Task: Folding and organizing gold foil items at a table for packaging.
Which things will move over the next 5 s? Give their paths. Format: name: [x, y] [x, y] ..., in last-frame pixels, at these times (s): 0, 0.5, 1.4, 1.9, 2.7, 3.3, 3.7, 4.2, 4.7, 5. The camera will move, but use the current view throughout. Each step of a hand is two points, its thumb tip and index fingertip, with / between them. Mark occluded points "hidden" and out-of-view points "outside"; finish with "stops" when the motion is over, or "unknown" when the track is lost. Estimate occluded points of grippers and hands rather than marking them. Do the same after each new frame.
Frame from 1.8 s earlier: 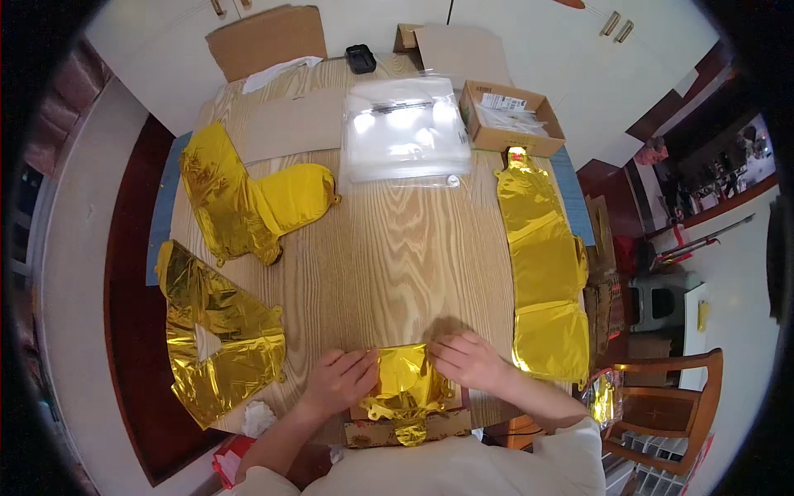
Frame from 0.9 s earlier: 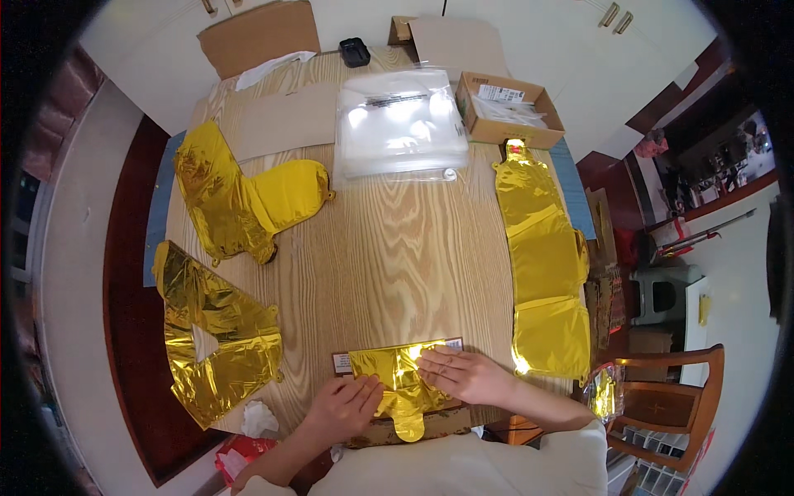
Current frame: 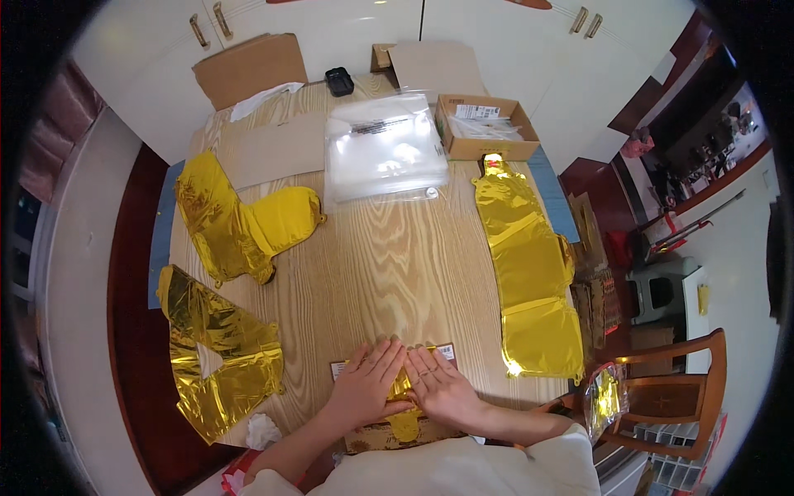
left hand: [410, 403]/[401, 350] [407, 400]/[398, 350] [392, 381]/[409, 355] [395, 374]/[410, 350] [397, 373]/[408, 347] unknown
right hand: [412, 391]/[411, 360] [414, 398]/[426, 357] [407, 416]/[408, 387] [413, 399]/[413, 390] [403, 408]/[404, 400] [405, 406]/[400, 397] [412, 421]/[407, 406] [412, 441]/[406, 413] [424, 386]/[417, 366] [419, 390]/[408, 356]

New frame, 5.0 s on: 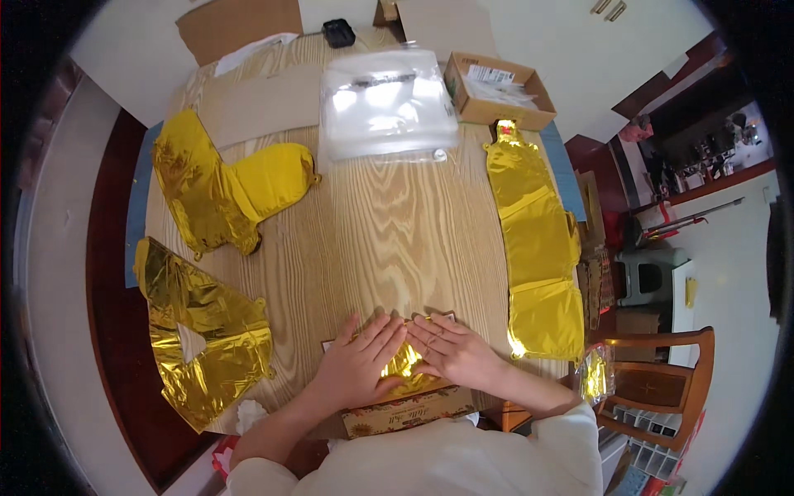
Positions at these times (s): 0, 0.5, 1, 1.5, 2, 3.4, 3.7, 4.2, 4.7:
folded gold foil balloon: [402, 362] [406, 366] [403, 362] [399, 358] [401, 358] [407, 352] [408, 352] [402, 361] [391, 379]
printed cardboard backing card: [402, 394] [402, 394] [402, 394] [402, 394] [402, 394] [402, 394] [401, 388] [477, 446] [515, 336]
left hand: [403, 380]/[400, 329] [394, 385]/[406, 344] [400, 394]/[414, 357] [393, 409]/[408, 374] [407, 372]/[403, 329] [402, 359]/[415, 325] [403, 359]/[418, 328] [400, 363]/[416, 334] [403, 418]/[411, 378]
right hand: [421, 370]/[410, 334] [429, 381]/[412, 337] [429, 380]/[413, 341] [437, 383]/[414, 343] [437, 380]/[413, 343] [432, 420]/[419, 401] [421, 422]/[417, 415] [501, 460]/[501, 462] [574, 334]/[581, 323]

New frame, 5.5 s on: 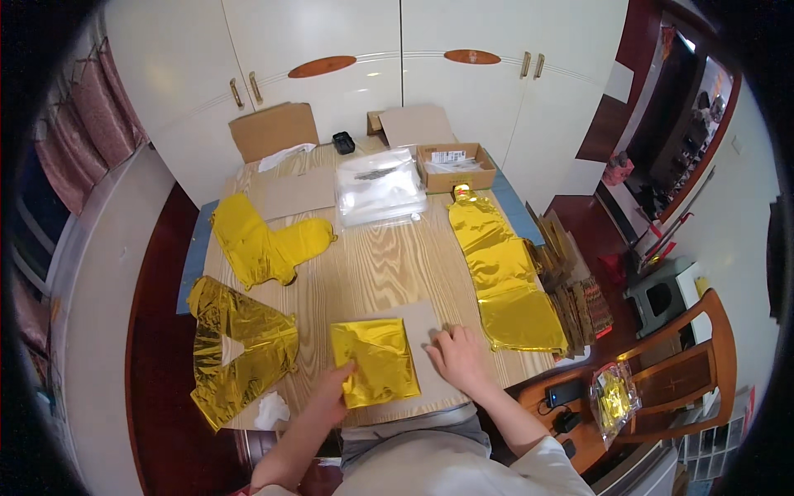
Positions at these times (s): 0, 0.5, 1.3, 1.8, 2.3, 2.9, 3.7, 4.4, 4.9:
folded gold foil balloon: [375, 361] [391, 356] [394, 357] [367, 402] [349, 418] [316, 400] [348, 417] [350, 411] [356, 406]
printed cardboard backing card: [409, 360] [406, 362] [404, 364] [380, 403] [357, 411] [320, 385] [356, 411] [357, 406] [362, 400]
clear plastic bag with warning text: hidden hidden hidden hidden hidden [380, 188] [390, 315] [396, 318] [390, 321]
left hand: [352, 363]/[362, 360] [370, 362]/[375, 351] [393, 393]/[382, 336] [344, 450]/[334, 443] [348, 440]/[343, 426] [325, 427]/[326, 423] [349, 436]/[345, 421] [351, 429]/[351, 420] [355, 426]/[357, 418]
right hand: [431, 351]/[437, 335] [410, 361]/[406, 327] [410, 382]/[408, 325] [393, 423]/[369, 369] [357, 356]/[336, 328] [383, 206]/[381, 196] [376, 343]/[382, 334] [389, 350]/[388, 343] [378, 360]/[379, 344]

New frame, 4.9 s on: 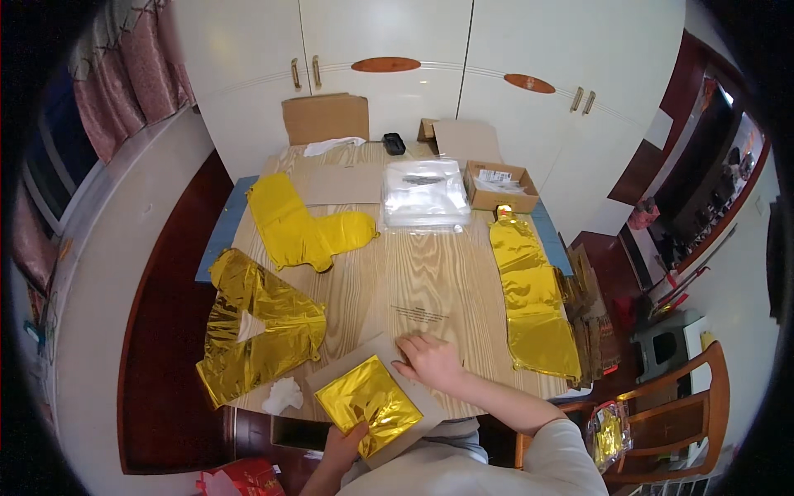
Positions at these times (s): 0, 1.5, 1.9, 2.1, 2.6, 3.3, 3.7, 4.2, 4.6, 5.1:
clear plastic bag with warning text: [419, 325] [420, 342] [413, 339] [414, 341] [408, 338] [413, 341] [403, 341] [397, 350] [391, 364] [388, 380]
left hand: [365, 424]/[367, 417] [368, 421]/[369, 419] [362, 420]/[364, 416] [362, 418]/[365, 415] [359, 415]/[362, 411] [369, 417]/[371, 413] [381, 415]/[384, 408] [385, 413]/[385, 403] [384, 416]/[381, 402] [374, 444]/[380, 441]
right hand: [401, 362]/[405, 346] [408, 367]/[406, 361] [425, 374]/[424, 366] [430, 379]/[431, 372] [440, 393]/[438, 388] [431, 394]/[429, 388] [415, 380]/[415, 376] [393, 380]/[392, 374] [392, 394]/[391, 388] [396, 416]/[395, 410]

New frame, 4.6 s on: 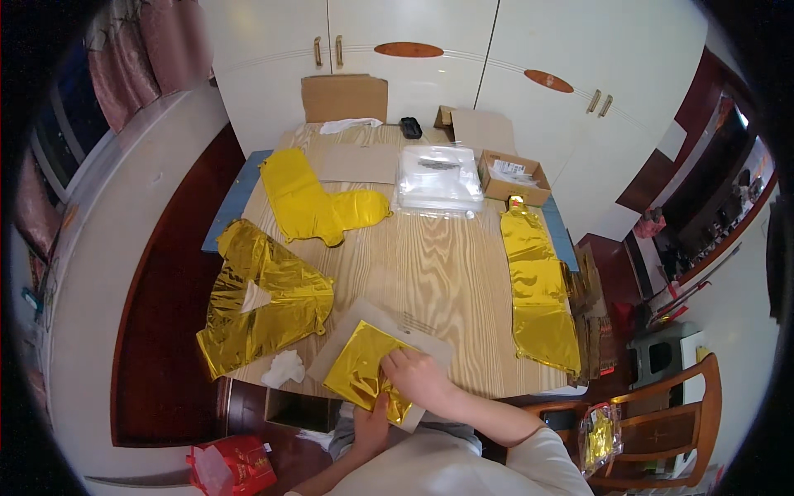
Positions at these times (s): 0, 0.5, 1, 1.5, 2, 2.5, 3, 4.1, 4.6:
folded gold foil balloon: [370, 372] [380, 393] [387, 369] [388, 371] [392, 361] [390, 349] [393, 342] [413, 303] [415, 306]
printed cardboard backing card: [378, 366] [383, 385] [389, 363] [391, 365] [393, 358] [391, 344] [393, 338] [416, 300] [416, 301]
clear plastic bag with warning text: [396, 342] [391, 359] [392, 355] [391, 359] [394, 355] [391, 344] [393, 338] [414, 300] [415, 301]
small white ribbon roll: [470, 215] [470, 215] [470, 215] [470, 215] [470, 215] [470, 215] [470, 215] [474, 210] [407, 331]
left hand: [384, 395]/[382, 381] [372, 424]/[377, 422] [381, 406]/[386, 409] [376, 408]/[390, 413] [357, 403]/[394, 408] [389, 415]/[397, 417] [367, 380]/[373, 363] [366, 318]/[368, 312] [366, 323]/[368, 316]
right hand: [395, 373]/[394, 367] [397, 396]/[396, 390] [398, 402]/[388, 388] [396, 419]/[390, 404] [395, 404]/[393, 388] [399, 388]/[401, 363] [422, 378]/[412, 363] [472, 217]/[474, 217] [423, 342]/[420, 331]

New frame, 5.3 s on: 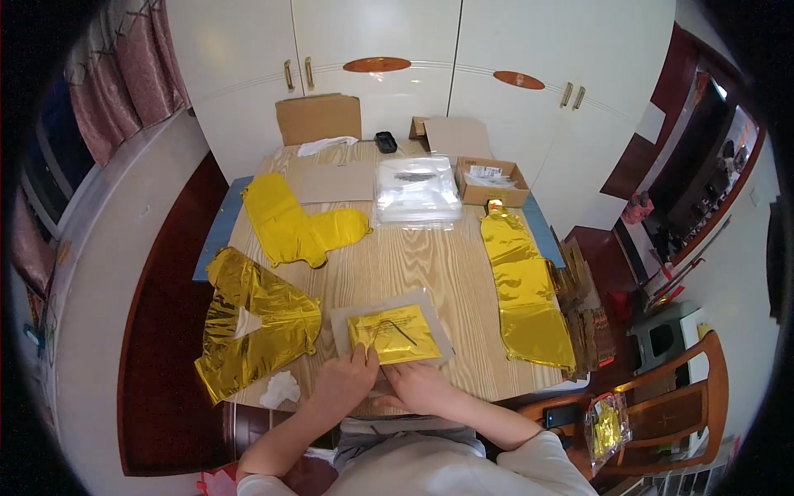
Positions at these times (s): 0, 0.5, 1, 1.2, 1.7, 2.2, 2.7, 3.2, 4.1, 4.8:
thin clear straw: hidden [428, 228] [428, 228] [428, 228] [428, 228] [435, 229] [450, 341] [455, 363] [436, 350] hidden
left hand: [363, 369]/[366, 352] [375, 383]/[368, 364] [396, 377]/[398, 331] [398, 377]/[400, 331] [400, 375]/[406, 336] [401, 376]/[406, 337] [398, 381]/[406, 336] [396, 382]/[404, 336] [398, 381]/[410, 343] [364, 384]/[366, 356]
right hand: [379, 400]/[387, 362] [417, 425]/[407, 395] [435, 365]/[433, 348] [435, 364]/[434, 350] [465, 249]/[468, 247] [454, 236]/[460, 236] [468, 359]/[472, 355] [464, 382]/[469, 378] [445, 364]/[439, 351] [436, 375]/[424, 358]

